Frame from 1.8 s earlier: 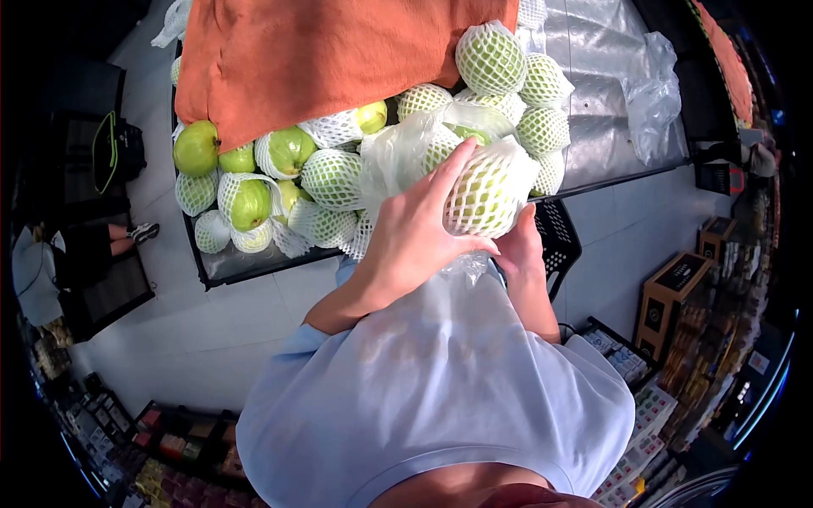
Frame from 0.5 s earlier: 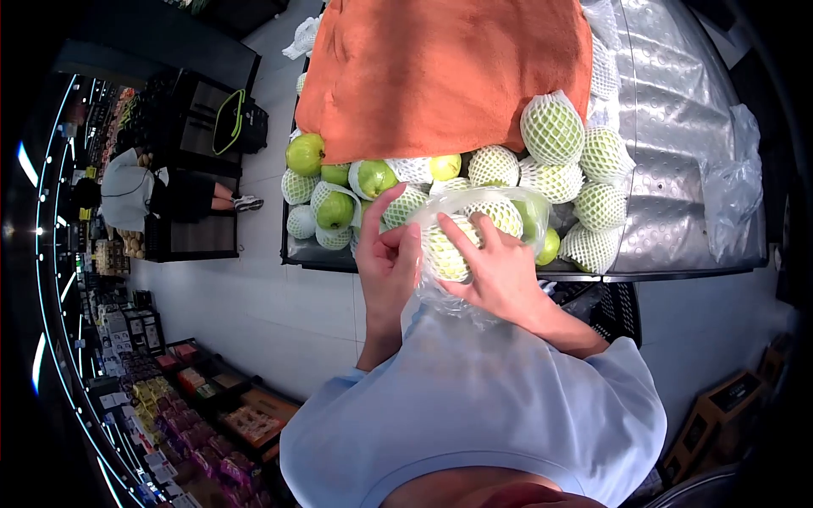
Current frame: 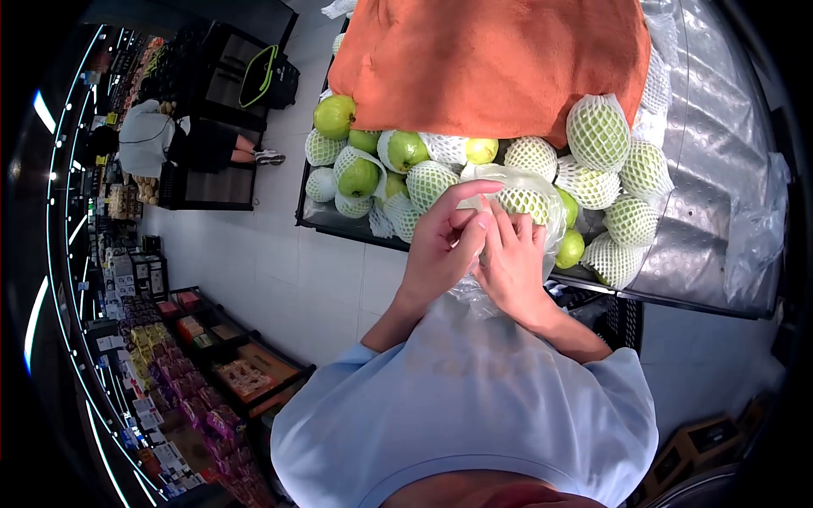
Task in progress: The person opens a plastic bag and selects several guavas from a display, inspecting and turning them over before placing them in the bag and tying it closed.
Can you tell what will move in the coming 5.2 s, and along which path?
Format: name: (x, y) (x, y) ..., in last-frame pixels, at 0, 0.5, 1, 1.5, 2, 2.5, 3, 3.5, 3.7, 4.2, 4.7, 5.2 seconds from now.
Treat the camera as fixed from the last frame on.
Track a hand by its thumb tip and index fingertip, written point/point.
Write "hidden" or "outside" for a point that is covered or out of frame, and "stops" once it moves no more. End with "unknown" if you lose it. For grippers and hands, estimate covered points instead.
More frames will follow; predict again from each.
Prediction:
clear plastic bag: (508, 229) (484, 233) (482, 226) (476, 229) (475, 233) (474, 241) (508, 251) (512, 278) (512, 278) (514, 255) (505, 244) (524, 248)
guava in white foam net: (320, 184) (320, 184) (320, 184) (324, 182) (291, 196) (361, 203) (502, 212) (526, 217) (544, 231) (590, 245) (590, 253) (606, 265)
left hand: (484, 219)/(492, 185) (449, 216)/(451, 184) (329, 214)/(317, 195) (329, 199)/(320, 169) (301, 203)/(288, 188) (302, 210)/(366, 164) (495, 250)/(500, 168) (535, 268)/(532, 166) (533, 270)/(554, 176) (504, 281)/(533, 204) (512, 312)/(542, 234) (494, 272)/(533, 254)
right hand: (470, 257)/(482, 197) (483, 267)/(481, 212) (486, 265)/(482, 226) (477, 267)/(485, 225) (478, 265)/(486, 224) (479, 261)/(482, 227) (497, 262)/(501, 240) (558, 261)/(562, 210) (547, 276)/(564, 201) (633, 267)/(584, 213) (632, 270)/(593, 212) (638, 297)/(615, 223)

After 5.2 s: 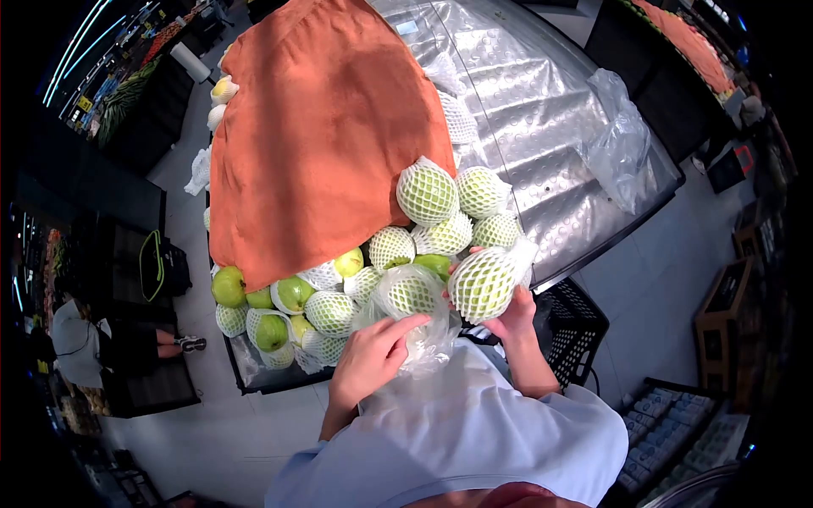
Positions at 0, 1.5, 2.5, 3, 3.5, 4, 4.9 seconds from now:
clear plastic bag: (412, 315) (376, 313) (368, 319) (361, 323) (362, 326) stops
guava in white foam net: (484, 283) (358, 311) (354, 315) (347, 318) (359, 319) (361, 316) (355, 315)
guava in white foam net: (410, 295) (427, 299) (409, 286) hidden hidden hidden hidden
left hand: (403, 346)/(421, 315) (300, 315)/(297, 298) (310, 321)/(314, 310) (277, 337)/(280, 327) (252, 374)/(251, 370) (287, 359)/(252, 348) (281, 368)/(251, 341)
right hand: (521, 285)/(471, 250) (368, 334)/(349, 295) (360, 337)/(341, 309) (357, 336)/(337, 307) (359, 333)/(343, 299) (354, 330)/(341, 296) (352, 328)/(338, 295)

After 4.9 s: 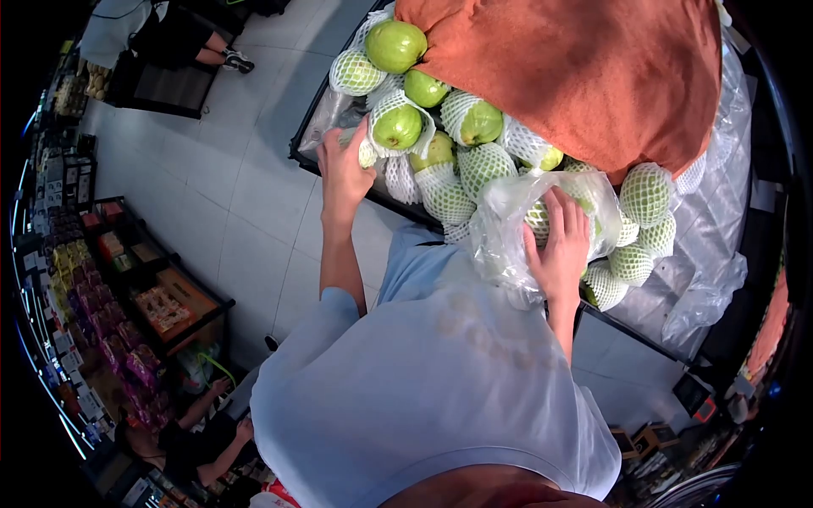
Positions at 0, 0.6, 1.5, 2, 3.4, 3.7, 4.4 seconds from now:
clear plastic bag: (536, 232) (541, 233) (548, 232) (549, 234) (542, 238) (543, 239) (563, 267)
guava in white foam net: (541, 220) (544, 221) (551, 232) (549, 231) (544, 227) (545, 226) (631, 275)
guava in white foam net: (360, 147) (326, 131) (355, 139) (355, 139) (355, 131) (332, 122) (606, 196)
guava in white foam net: (399, 126) (399, 126) (412, 128) (404, 139) (389, 161) stops
left hand: (367, 167)/(369, 117) (350, 141)/(302, 107) (355, 128)/(424, 103) (422, 142)/(394, 105) (347, 151)/(363, 110) (343, 141)/(320, 105) (554, 167)/(575, 146)
right hand: (522, 224)/(547, 189) (522, 224)/(547, 190) (526, 231)/(548, 194) (526, 230)/(547, 195) (525, 225)/(546, 193) (526, 226)/(546, 194) (582, 269)/(628, 242)

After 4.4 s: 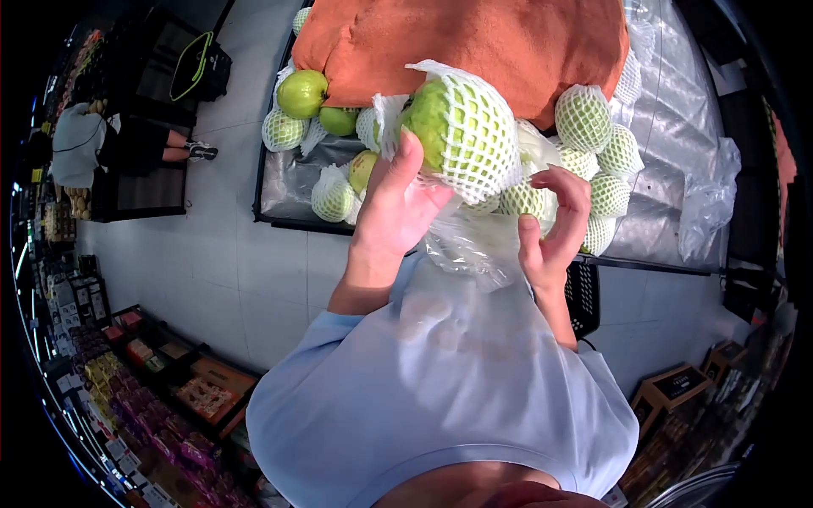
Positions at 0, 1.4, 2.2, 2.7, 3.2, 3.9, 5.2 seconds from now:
clear plastic bag: (489, 222) (491, 212) (516, 196) (504, 181) (488, 176) (463, 179) (449, 267)
guava in white foam net: (460, 131) (557, 191) (493, 221) (477, 206) (435, 199) (422, 173) (412, 263)
left hand: (396, 133)/(438, 104) (451, 153)/(449, 139) (472, 93)/(492, 102) (457, 94)/(461, 94) (442, 103)/(448, 107) (422, 98)/(428, 103) (256, 216)/(285, 208)
right hand: (511, 216)/(551, 168) (546, 221)/(565, 161) (480, 268)/(493, 184) (466, 236)/(462, 164) (436, 231)/(423, 163) (478, 244)/(499, 217) (525, 371)/(530, 351)

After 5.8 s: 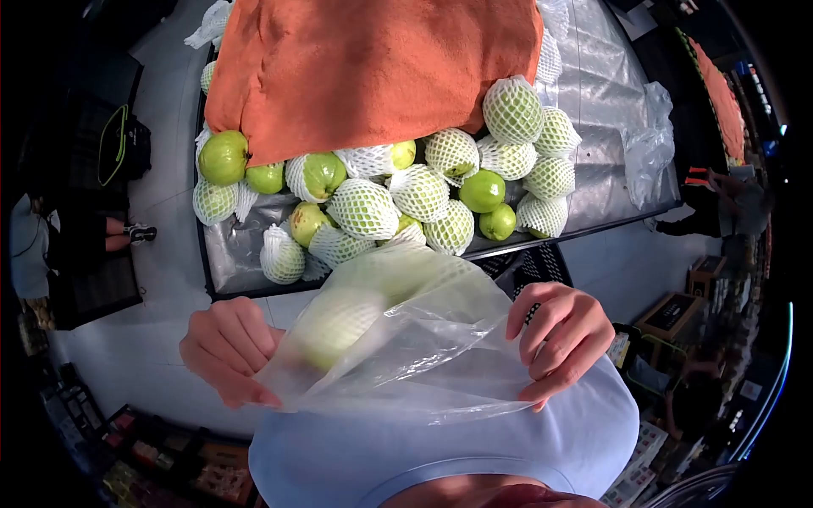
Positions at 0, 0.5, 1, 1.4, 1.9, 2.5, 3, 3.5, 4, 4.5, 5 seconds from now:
clear plastic bag: (400, 337) (364, 383) (380, 364) (440, 332) (477, 364) (419, 338) (457, 298) (418, 334) (456, 317) (452, 305) (480, 279)
guava in white foam net: (340, 328) (313, 369) hidden hidden hidden hidden hidden hidden hidden hidden hidden
guava in white foam net: (363, 208) (363, 208) (363, 208) (363, 208) (363, 208) (363, 208) (363, 208) (367, 202) (372, 214) (370, 178) (383, 136)
left hand: (229, 400)/(265, 390) (200, 396)/(243, 370) unknown
right hand: (533, 410)/(526, 390) (565, 437)/(559, 414) (564, 240)/(589, 236) (614, 284)/(644, 255) (645, 342)/(625, 317) (618, 276)/(602, 253) (663, 196)/(649, 190) (567, 306)/(535, 283) (595, 240)/(557, 221) (594, 195)/(557, 190) (561, 142)/(535, 149)

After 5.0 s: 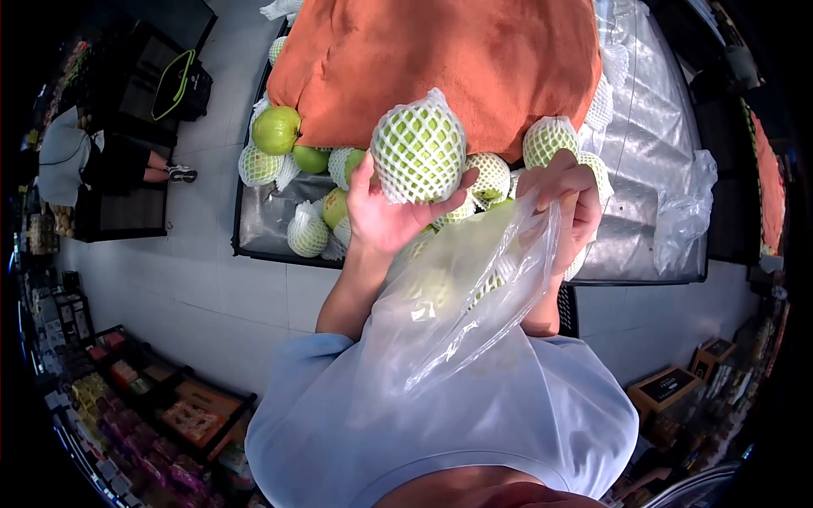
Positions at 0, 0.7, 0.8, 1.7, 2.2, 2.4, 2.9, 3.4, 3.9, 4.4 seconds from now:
clear plastic bag: (460, 298) (476, 289) (483, 286) (489, 295) (526, 341) (536, 340) (511, 337) (462, 278) (469, 278) (428, 257)
guava in white foam net: (418, 150) (467, 155) (479, 157) (560, 151) (666, 235) (674, 280) (537, 323) (473, 267) (483, 264) (451, 249)
left hand: (354, 148)/(431, 122) (461, 180)/(455, 127) (502, 202)/(457, 117) (473, 351)/(487, 205) (478, 361)/(485, 335) (511, 299)/(527, 286) (514, 247)/(539, 197) (426, 196)/(424, 188) (395, 195)/(380, 199) (309, 142)/(306, 119)
right hand: (564, 196)/(543, 196) (536, 148)/(529, 128) (522, 164)/(520, 121) (586, 175)/(560, 132) (685, 288)/(666, 197) (711, 299)/(687, 208) (509, 375)/(568, 265) (485, 290)/(467, 242) (474, 284)/(483, 245) (537, 338)/(548, 293)

